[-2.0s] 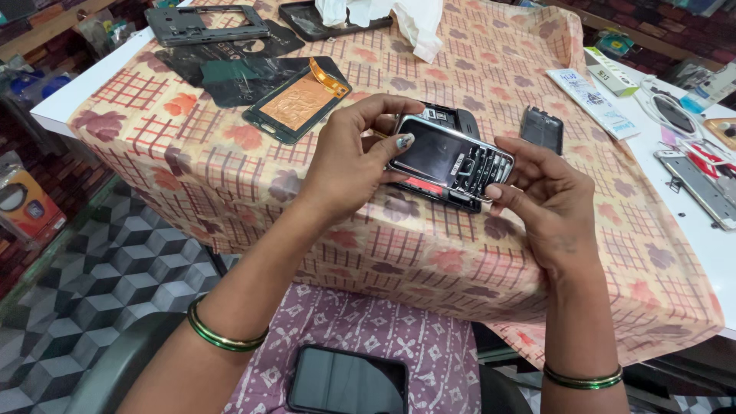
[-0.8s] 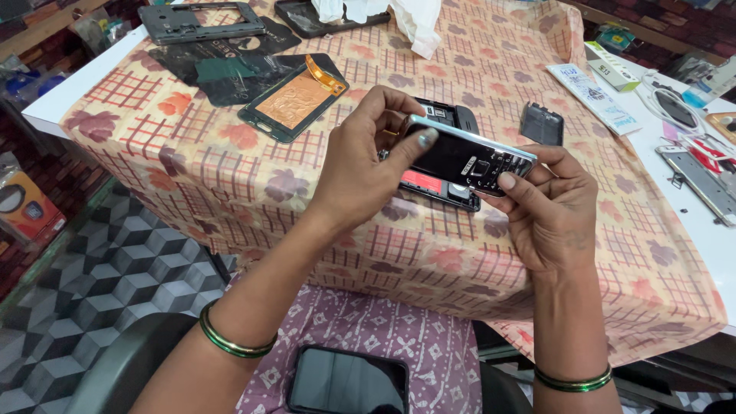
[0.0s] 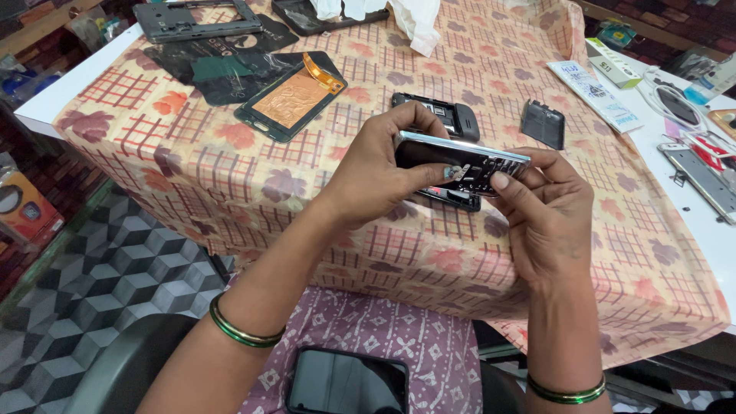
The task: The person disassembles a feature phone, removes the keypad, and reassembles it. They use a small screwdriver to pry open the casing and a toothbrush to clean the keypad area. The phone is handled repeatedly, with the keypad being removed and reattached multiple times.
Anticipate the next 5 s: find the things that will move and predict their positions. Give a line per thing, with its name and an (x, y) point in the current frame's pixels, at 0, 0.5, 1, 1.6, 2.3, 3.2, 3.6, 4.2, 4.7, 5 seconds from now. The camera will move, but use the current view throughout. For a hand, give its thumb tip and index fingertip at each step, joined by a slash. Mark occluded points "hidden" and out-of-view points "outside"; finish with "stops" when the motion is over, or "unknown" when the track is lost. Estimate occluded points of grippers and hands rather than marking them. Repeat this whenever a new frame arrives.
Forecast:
silver-edged black feature phone: (460, 164) (462, 163) (456, 162) (471, 127) (482, 141) (500, 137) (503, 136) (511, 136) (510, 139) (512, 142)
black phone keypad: (489, 175) (499, 183) (492, 183) (477, 173) (466, 187) (475, 186) (480, 185) (485, 186) (477, 187) (477, 188)
left hand: (449, 173)/(442, 144) (455, 167)/(446, 140) (453, 167)/(456, 135) (457, 146)/(459, 127) (461, 144)/(458, 134) (462, 169)/(463, 148) (466, 164)/(465, 152) (455, 190)/(462, 159) (466, 172)/(467, 153) (463, 167)/(464, 155)
right hand: (501, 177)/(514, 155) (507, 190)/(524, 164) (515, 188)/(519, 172) (484, 192)/(490, 170) (499, 183)/(501, 175) (509, 176)/(511, 168) (512, 175)/(515, 165) (516, 178)/(516, 169) (511, 181)/(514, 171) (509, 182)/(514, 173)

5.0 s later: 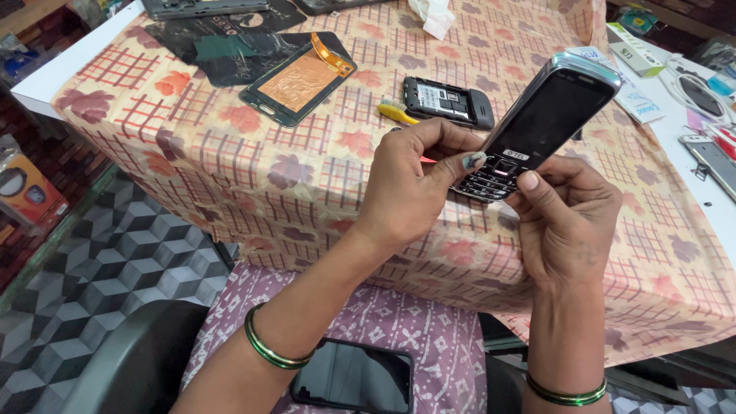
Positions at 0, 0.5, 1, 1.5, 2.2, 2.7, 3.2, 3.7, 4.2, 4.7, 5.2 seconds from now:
left hand: (480, 157)/(481, 144) (484, 140)/(481, 140) (485, 143)/(484, 142) (483, 140)/(478, 142) (475, 133)/(472, 137) (485, 139)/(475, 146) (494, 151)/(484, 143) (486, 157)/(483, 121) (482, 153)/(479, 142) (479, 161)/(485, 140) (470, 153)/(445, 129)
right hand: (528, 174)/(533, 165) (530, 171)/(534, 163) (526, 172)/(529, 164) (524, 172)/(525, 169) (507, 183)/(508, 175) (520, 174)/(516, 164) (530, 167)/(527, 162) (532, 167)/(528, 160) (534, 169)/(529, 162) (537, 167)/(533, 156) (536, 168)/(524, 159)

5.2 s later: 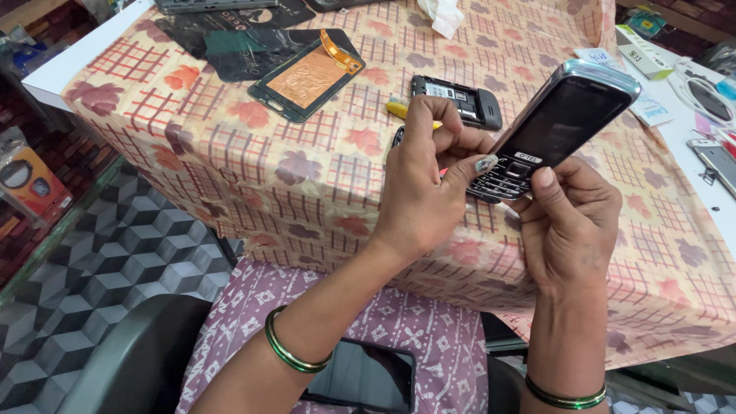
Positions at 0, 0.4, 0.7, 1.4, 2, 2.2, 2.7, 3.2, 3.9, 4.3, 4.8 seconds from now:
silver-edged black feature phone: (546, 132) (549, 129) (548, 129) (534, 129) (524, 95) (572, 93) (549, 97) (492, 128) (462, 163) (461, 166) (485, 151)
black phone housing with red label: (399, 138) (399, 138) (399, 138) (399, 138) (399, 138) (399, 138) (446, 166) (442, 165) (441, 179) (451, 188) (451, 175)
black phone keypad: (504, 181) (509, 178) (509, 177) (510, 179) (534, 145) (573, 141) (561, 141) (520, 160) (495, 175) (494, 176) (519, 170)
left hand: (481, 155)/(457, 131) (493, 158)/(465, 121) (494, 154)/(464, 114) (498, 147)/(488, 126) (473, 116)/(468, 105) (418, 140)/(412, 92) (401, 171)/(420, 103) (406, 173)/(429, 87) (428, 160)/(425, 104) (428, 172)/(448, 132) (431, 136)/(413, 97)
right hand: (547, 171)/(535, 162) (551, 166)/(539, 159) (553, 167)/(539, 159) (547, 160)/(532, 155) (533, 146)/(539, 120) (570, 143)/(575, 122) (561, 145)/(583, 122) (519, 166)/(525, 136) (504, 172)/(494, 148) (506, 175)/(491, 150) (524, 170)/(516, 145)

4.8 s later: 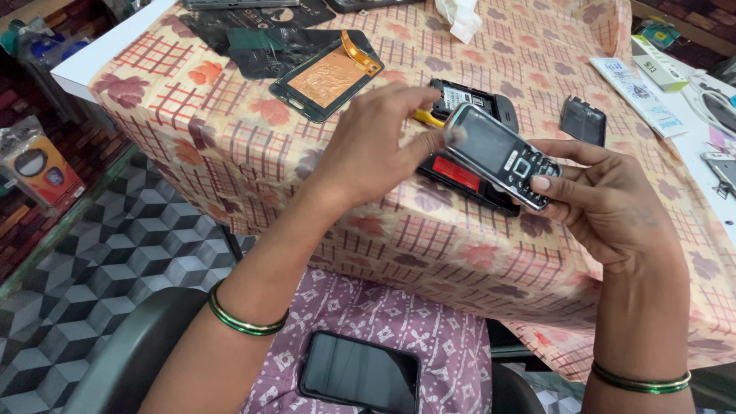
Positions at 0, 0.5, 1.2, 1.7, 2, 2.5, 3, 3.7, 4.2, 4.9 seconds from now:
silver-edged black feature phone: (500, 156) (509, 161) (493, 187) (496, 182) (494, 177) (495, 178) (494, 175) (485, 178) stops
black phone housing with red label: (466, 179) (454, 154) (486, 156) (494, 156) (503, 156) (504, 158) (496, 157) (490, 160) hidden hidden
black phone keypad: (534, 177) (543, 185) (516, 195) (518, 194) (521, 191) (523, 189) (517, 186) stops
left hand: (448, 140)/(431, 101) (431, 177)/(467, 98) (429, 166)/(477, 122) (454, 191)/(490, 135) (445, 174)/(486, 141) (444, 175)/(473, 147) (448, 172)/(488, 124) (427, 172)/(467, 134) (425, 168)/(455, 121) (435, 171)/(469, 132)
right hand: (539, 177)/(531, 152) (536, 192)/(547, 150) (526, 196)/(538, 178) (523, 193)/(533, 176) (523, 195)/(534, 177) (526, 193)/(539, 176) (526, 189)/(563, 182) (525, 198)/(536, 179) (540, 196)/(537, 181) (541, 187)/(540, 162)

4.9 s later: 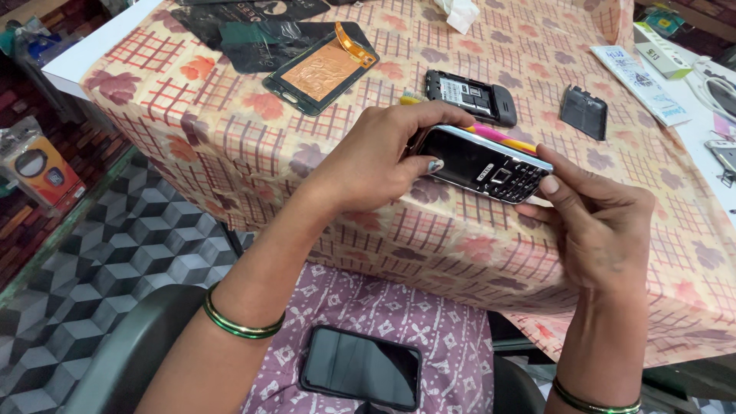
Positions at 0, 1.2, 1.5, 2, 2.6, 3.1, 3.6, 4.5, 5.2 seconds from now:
silver-edged black feature phone: (482, 164) (485, 167) (498, 161) (508, 153) (515, 143) (506, 136) (513, 138) (511, 140) (507, 137)
black phone housing with red label: hidden hidden hidden hidden (532, 111) (521, 102) (528, 105) (530, 110) (506, 166)
black phone keypad: (516, 181) (519, 184) (535, 179) (541, 171) (519, 209) (519, 209) (515, 207) (565, 163) (546, 156)
left hand: (434, 162)/(469, 121) (455, 136)/(468, 121) (459, 123)/(478, 112) (475, 104)/(496, 103) (467, 92)/(489, 97) (458, 92)/(473, 98) (468, 83)/(482, 88) (465, 87)/(483, 94) (464, 95)/(478, 96)
right hand: (544, 177)/(543, 151) (544, 187)/(552, 164) (560, 183)/(570, 161) (561, 174)/(575, 144) (572, 177)/(590, 131) (558, 178)/(572, 161) (520, 229)/(534, 199) (580, 171)/(596, 147) (574, 150)/(582, 150)

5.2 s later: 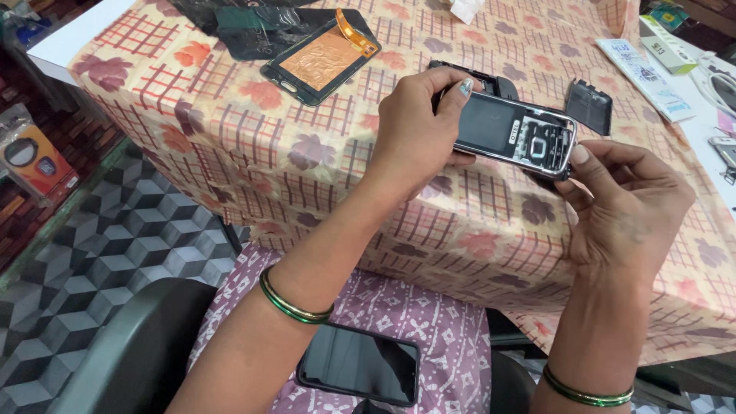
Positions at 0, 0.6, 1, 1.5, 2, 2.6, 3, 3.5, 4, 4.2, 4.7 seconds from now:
silver-edged black feature phone: (511, 131) (506, 132) (505, 134) (503, 139) (524, 141) (530, 143) (523, 147) (519, 150) stops
black phone housing with red label: (509, 161) (507, 164) (507, 166) (504, 170) hidden hidden hidden (516, 182) stops
black phone keypad: (551, 151) (542, 145) (539, 145) (535, 151) (563, 154) (567, 154) (561, 160) (557, 165) stops
left hand: (468, 88)/(482, 88) (468, 90)/(475, 97) (471, 91)/(473, 100) (467, 96)/(473, 101) (487, 94)/(497, 90) (489, 94)/(503, 80) (479, 99)/(490, 87) (494, 104)/(483, 108) (479, 101)/(491, 112) stops
right hand: (579, 145)/(587, 146) (559, 181)/(576, 149) (554, 176)/(566, 162) (566, 162)/(568, 127) (578, 158)/(584, 140) (591, 158)/(601, 137) (584, 152)/(588, 127) (585, 152)/(582, 137) (599, 164)/(588, 142) (604, 169)/(596, 144) (562, 202)/(591, 155)

